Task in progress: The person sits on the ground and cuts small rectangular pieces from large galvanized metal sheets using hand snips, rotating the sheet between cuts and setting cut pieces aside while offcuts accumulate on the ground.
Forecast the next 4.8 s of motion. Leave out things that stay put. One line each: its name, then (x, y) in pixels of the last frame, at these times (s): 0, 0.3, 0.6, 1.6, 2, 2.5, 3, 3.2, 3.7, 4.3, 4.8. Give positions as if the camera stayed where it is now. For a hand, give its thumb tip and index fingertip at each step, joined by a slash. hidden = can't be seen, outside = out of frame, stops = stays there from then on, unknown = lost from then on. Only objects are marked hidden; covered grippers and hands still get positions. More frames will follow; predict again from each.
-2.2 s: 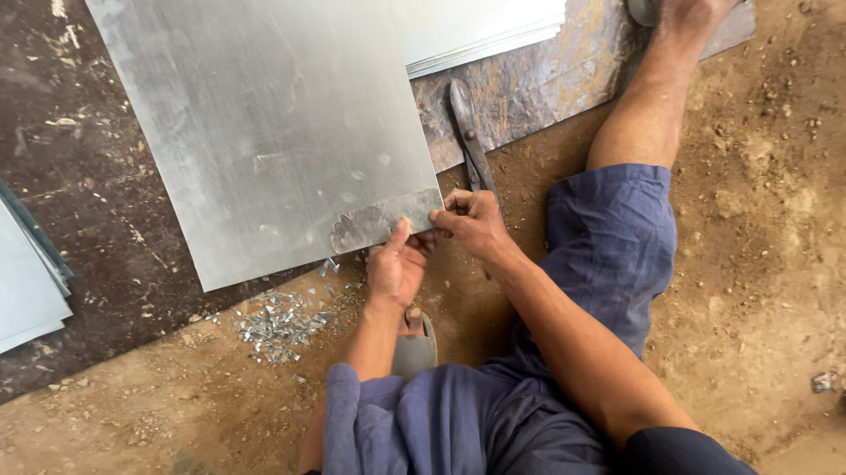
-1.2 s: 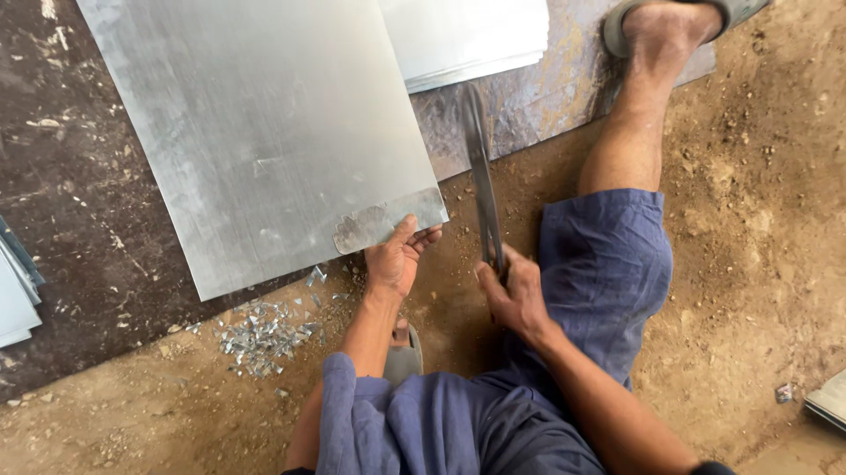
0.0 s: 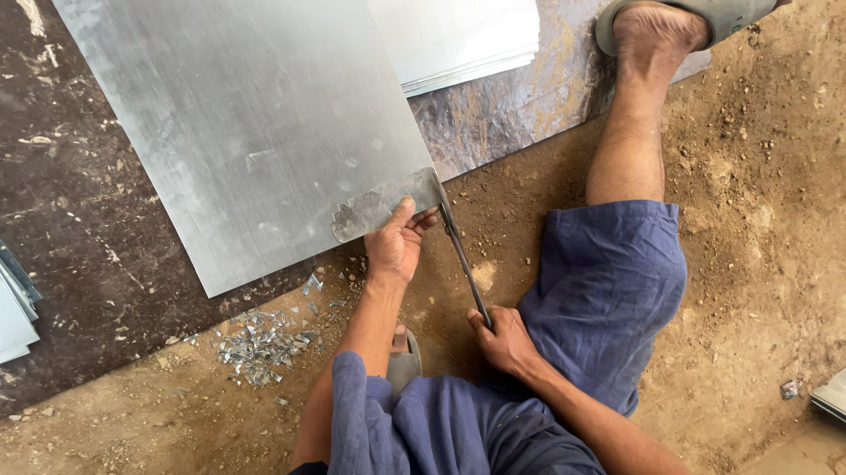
long metal hand snips: (464, 264) (465, 257) (462, 255) (469, 260) (421, 277) (365, 263) (359, 262) (356, 264) (349, 276) (466, 198) (474, 171)
small notched metal template: (383, 206) (385, 203) (371, 196) (266, 204) (197, 214) (196, 212) (198, 211) (198, 214) (198, 218) (209, 233) (362, 277)
large galvanized metal sheet: (256, 125) (257, 123) (260, 122) (160, 120) (261, 111) (265, 131) (269, 134) (268, 132) (262, 132) (269, 115) (368, 101)
left hand: (409, 203)/(414, 202) (414, 200)/(415, 203) (382, 191)/(409, 189) (330, 206)/(310, 177) (222, 216)/(227, 228) (214, 214)/(224, 229) (219, 214)/(228, 232) (218, 217)/(226, 232) (215, 217)/(224, 230) (233, 231)/(233, 238) (370, 274)/(387, 285)
right hand: (470, 309)/(486, 328) (470, 308)/(481, 326) (465, 297)/(473, 314) (481, 313)/(466, 308) (469, 302)/(467, 297) (408, 271)/(429, 268) (409, 270)/(434, 260) (400, 274)/(419, 257) (401, 291)/(424, 272) (474, 232)/(495, 222) (461, 196)/(454, 199)

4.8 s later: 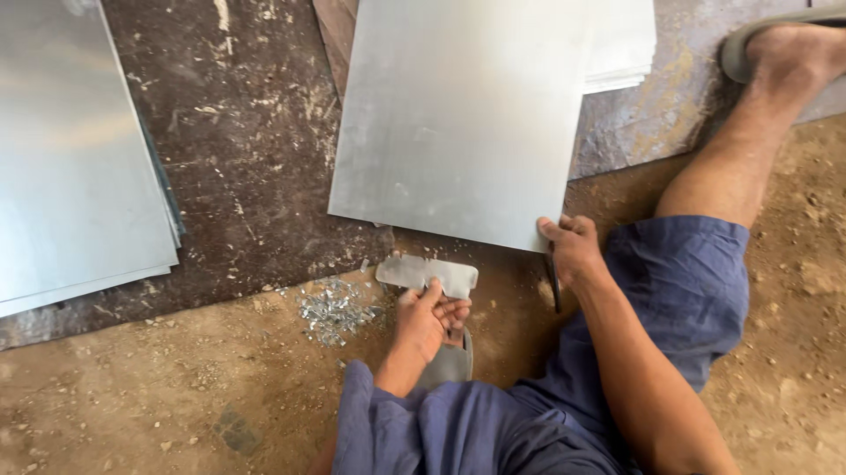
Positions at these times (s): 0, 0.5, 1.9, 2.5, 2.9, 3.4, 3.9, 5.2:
long metal hand snips: (553, 280) (553, 280) (553, 280) (553, 280) (553, 280) (553, 280) (553, 280) (554, 217)
small notched metal template: (427, 276) (442, 271) (444, 274) (446, 247) (463, 219) (463, 224) (453, 227) (455, 223)
large galvanized metal sheet: (463, 112) (481, 75) (371, 124) (356, 94) (354, 114) (351, 121) (349, 119) (360, 128)
left hand: (434, 275)/(449, 289) (428, 213)/(409, 171) (416, 266)/(416, 269) (428, 245)/(436, 234) (459, 244)/(460, 224) (449, 249)/(456, 235) (485, 273)/(476, 256) (473, 224)/(477, 214)
right hand: (538, 215)/(530, 217) (573, 184)/(575, 160) (492, 199)/(493, 209) (489, 228)/(490, 206) (490, 231)/(492, 215) (487, 235)/(492, 218) (489, 226)/(494, 230) (537, 285)/(538, 302)

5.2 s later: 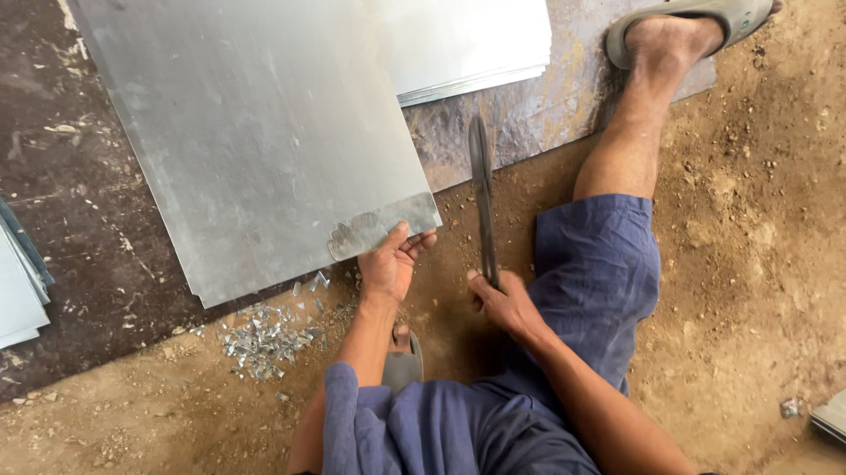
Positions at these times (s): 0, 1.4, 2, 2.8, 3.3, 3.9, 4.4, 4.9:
long metal hand snips: (484, 211) (457, 262) (457, 263) (434, 271) (354, 271) (339, 270) (337, 271) (348, 282)
small notched metal template: (383, 226) (377, 204) (366, 201) (223, 227) (202, 220) (202, 222) (200, 225) (199, 229)
left hand: (403, 225)/(405, 214) (396, 201)/(408, 201) (376, 199)/(401, 194) (244, 221)/(226, 221) (218, 221)/(219, 237) (219, 225)/(218, 243) stops
right hand: (473, 278)/(477, 294) (457, 299)/(461, 312) (453, 293)/(462, 312) (465, 309)/(462, 304) (396, 280)/(423, 279) (381, 277)/(407, 277) (376, 279)/(395, 264) (389, 294)/(406, 276)

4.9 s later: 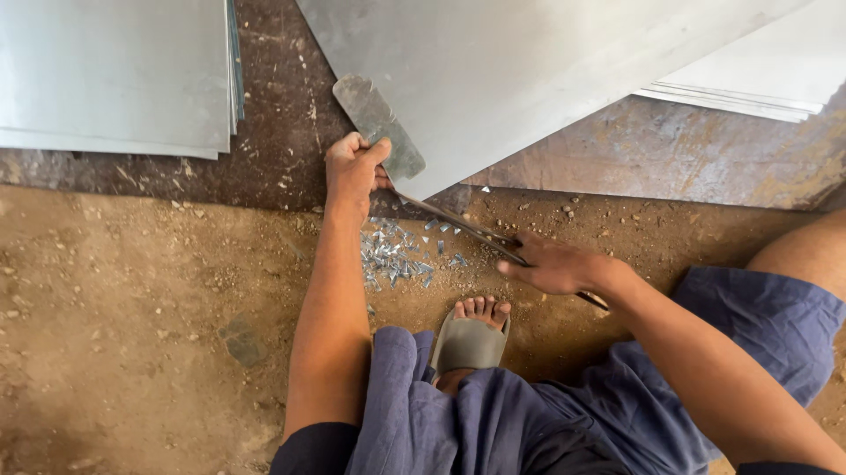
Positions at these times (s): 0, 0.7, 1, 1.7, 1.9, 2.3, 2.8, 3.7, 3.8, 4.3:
long metal hand snips: (489, 243) (658, 223) stops
small notched metal template: (378, 127) (457, 189) (527, 240) (482, 245) (488, 238) (524, 220) (583, 229) hidden hidden hidden
large galvanized metal sheet: (492, 63) (572, 39) (640, 44) outside (723, 50) stops
large galvanized metal sheet: (112, 73) (112, 73) (112, 73) (112, 73) (112, 73) (112, 73) (112, 73) outside outside outside
left hand: (391, 133)/(384, 146) (470, 203)/(464, 196) (535, 250)/(528, 257) (486, 255)/(488, 258) (492, 250)/(493, 253) (526, 233)/(519, 239) (216, 58)/(137, 32) (121, 164)/(162, 166) (107, 128)/(149, 124) (345, 110)/(354, 91)
right hand: (506, 270)/(519, 258) (619, 256)/(592, 254) (629, 255)/(608, 257) outside outside (542, 239)/(531, 236) (582, 234)/(583, 234) unknown

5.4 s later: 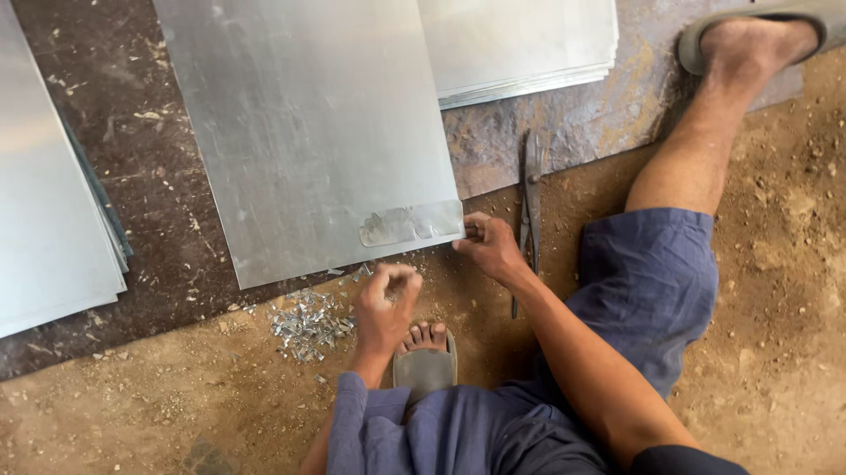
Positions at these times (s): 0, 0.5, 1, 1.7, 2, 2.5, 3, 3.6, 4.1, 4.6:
long metal hand snips: (526, 214) (526, 214) (526, 214) (526, 214) (526, 214) (540, 209) (583, 223) (507, 277) (500, 281) (496, 276)
small notched metal template: (411, 224) (420, 233) (422, 232) (419, 233) (411, 237) (405, 239) (436, 219) (427, 216) stops
large galvanized metal sheet: (315, 129) (306, 132) (306, 135) (307, 137) (309, 136) (313, 125) (393, 131) (293, 99) (299, 112) (300, 114)
left hand: (416, 272)/(409, 268) (407, 260)/(412, 242) (407, 260)/(414, 243) (408, 256)/(413, 241) (459, 267)/(459, 266) (431, 240)/(422, 217) (456, 194)/(457, 175) (450, 214)/(452, 208) (450, 215)/(451, 216) (448, 216)/(452, 215)
right hand: (451, 242)/(452, 224) (450, 240)/(452, 223) (451, 241)/(453, 226) (449, 228)/(455, 231) (455, 227)/(461, 235) (509, 250)/(540, 237) (525, 270)/(526, 268) (499, 324)/(491, 333) (494, 317)/(497, 328) (493, 312)/(511, 340)

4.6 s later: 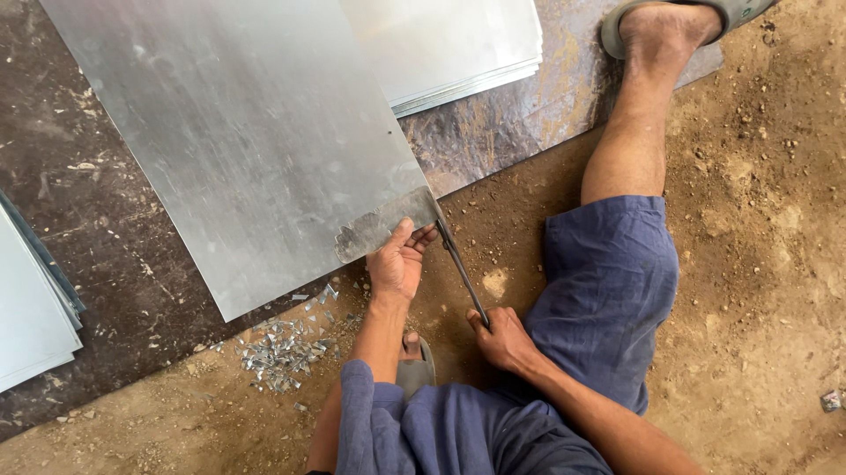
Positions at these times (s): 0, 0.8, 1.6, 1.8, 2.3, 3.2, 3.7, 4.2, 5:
long metal hand snips: (463, 274) (463, 272) (478, 267) (452, 264) (387, 277) (369, 281) (368, 282) (403, 288) (496, 209)
small notched metal template: (385, 226) (365, 218) (280, 224) (238, 239) (203, 239) (208, 239) (206, 241) (206, 242) (348, 243)
large galvanized metal sheet: (246, 139) (259, 156) (182, 125) (230, 134) (266, 144) (279, 154) (273, 155) (271, 154) (339, 132)
left hand: (408, 221)/(412, 220) (378, 214)/(406, 208) (328, 223)/(323, 211) (260, 245)/(241, 238) (220, 245)/(225, 256) (228, 245)/(229, 259) (225, 245)/(223, 261) (222, 245)/(223, 258) (364, 247)/(360, 247)
right hand: (468, 311)/(490, 336) (463, 301)/(480, 323) (482, 308)/(470, 303) (469, 308)/(462, 302) (408, 290)/(437, 295) (385, 294)/(420, 299) (373, 297)/(401, 288) (421, 302)/(434, 287) (446, 257)/(437, 269)

